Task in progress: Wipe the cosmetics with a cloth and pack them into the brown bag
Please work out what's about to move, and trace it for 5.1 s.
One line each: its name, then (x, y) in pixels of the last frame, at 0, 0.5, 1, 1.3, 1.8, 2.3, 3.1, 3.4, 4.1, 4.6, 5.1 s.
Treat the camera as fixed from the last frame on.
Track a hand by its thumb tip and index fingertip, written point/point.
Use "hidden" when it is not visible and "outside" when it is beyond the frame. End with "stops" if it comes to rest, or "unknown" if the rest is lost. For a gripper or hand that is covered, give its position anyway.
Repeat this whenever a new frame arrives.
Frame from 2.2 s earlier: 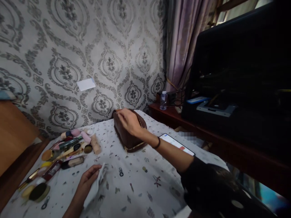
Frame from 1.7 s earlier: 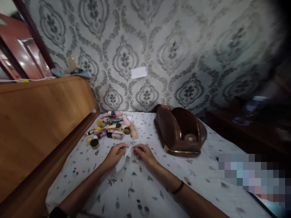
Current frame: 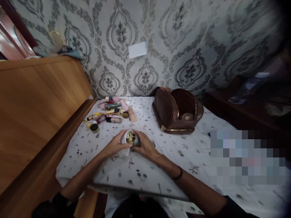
white cloth: (125, 148) (127, 138) (132, 141) (132, 138) (132, 136) (126, 141) (127, 140) (132, 137) (128, 138) (127, 143) (131, 135)
left hand: (132, 145)/(131, 132) (131, 145)/(133, 133) (129, 150)/(136, 146) (130, 146)/(136, 140) (135, 143)/(135, 130) (132, 141)/(127, 131) (132, 142)/(129, 137) (134, 146)/(135, 139) (132, 141)/(131, 131) (128, 138)/(130, 135) (129, 142)/(133, 132)
right hand: (132, 146)/(132, 130) (131, 146)/(131, 134) (132, 142)/(133, 131) (131, 143)/(132, 133) (132, 144)/(132, 134) (131, 144)/(131, 131) (132, 144)/(133, 129) (133, 143)/(134, 128) (133, 145)/(131, 130) (133, 140)/(134, 133) (136, 134)/(135, 128)

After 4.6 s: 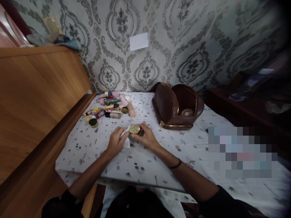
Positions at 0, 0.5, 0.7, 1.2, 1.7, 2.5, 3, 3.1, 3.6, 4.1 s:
white cloth: (126, 138) (130, 130) (135, 130) (124, 136) (123, 143) (121, 130) (125, 140) (128, 138) (136, 143) (136, 144)
frosted glass jar with gold lid: (136, 130) (136, 131) (136, 127) (130, 131) (129, 129) (131, 130) (134, 128) (135, 126) (193, 79) (187, 90)
left hand: (127, 132)/(130, 130) (128, 137)/(133, 127) (131, 140)/(137, 130) (132, 139)/(129, 125) (130, 136)/(131, 132) (125, 129)/(123, 124) (131, 137)/(130, 134) (132, 137)/(130, 136) (133, 135)/(132, 136) (134, 135)/(131, 135)
right hand: (132, 135)/(133, 128) (136, 129)/(135, 123) (137, 129)/(135, 124) (135, 133)/(133, 126) (132, 136)/(134, 122) (132, 136)/(133, 124) (134, 132)/(137, 123) (134, 132)/(138, 122) (192, 85)/(206, 73) (183, 93)/(190, 84)

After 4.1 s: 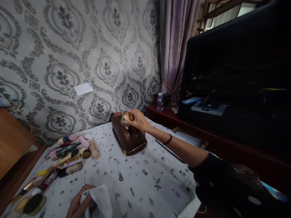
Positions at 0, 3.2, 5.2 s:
right hand: (125, 122)/(126, 114) (134, 149)/(129, 140) (93, 171)/(89, 174)

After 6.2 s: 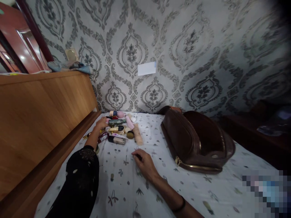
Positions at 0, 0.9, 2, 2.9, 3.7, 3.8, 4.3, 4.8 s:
white cloth: hidden (125, 157) (127, 159) (126, 159) (126, 161) (127, 162) (127, 161) (132, 163)
dark jar with pink lid: hidden (132, 156) (136, 165) (135, 166) (135, 168) stops
right hand: (135, 156)/(131, 156) (138, 162)/(135, 150) (134, 176)/(137, 155) (133, 177)/(137, 151) (133, 178)/(137, 151) (134, 177)/(137, 152) (133, 178)/(136, 163) (134, 179)/(137, 165)

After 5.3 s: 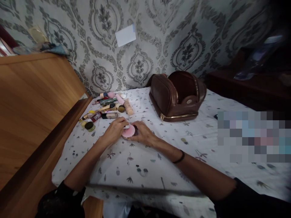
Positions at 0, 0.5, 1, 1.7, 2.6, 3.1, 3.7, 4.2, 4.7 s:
white cloth: (127, 127) (129, 128) (131, 131) (130, 127) (130, 134) (125, 137) (120, 131) (122, 125) (125, 124)
left hand: (122, 126)/(129, 128) (124, 128)/(133, 129) (128, 132)/(136, 133) (127, 132)/(133, 127) (126, 133)/(133, 135) (122, 135)/(127, 139) (119, 132)/(122, 131) (122, 127)/(125, 126) (124, 125)/(129, 126)

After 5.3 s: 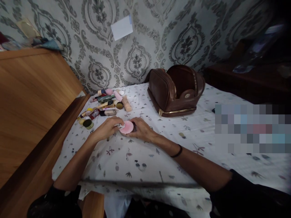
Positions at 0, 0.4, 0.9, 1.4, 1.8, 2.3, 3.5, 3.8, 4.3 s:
white cloth: (121, 126) (121, 129) (126, 132) (125, 131) (124, 126) (125, 125) (120, 128) (124, 122) (130, 128)
left hand: (119, 126)/(124, 127) (119, 129)/(125, 131) (123, 131)/(131, 133) (122, 130)/(128, 131) (120, 127)/(127, 127) (123, 125)/(129, 126) (117, 128)/(123, 127) (121, 124)/(128, 123) (128, 132)/(135, 135)
right hand: (125, 135)/(128, 125) (125, 135)/(128, 125) (126, 136)/(128, 124) (125, 135)/(128, 124) (125, 135)/(128, 125) (125, 134)/(128, 125) (126, 135)/(128, 124) (127, 135)/(128, 124) (128, 136)/(129, 111)

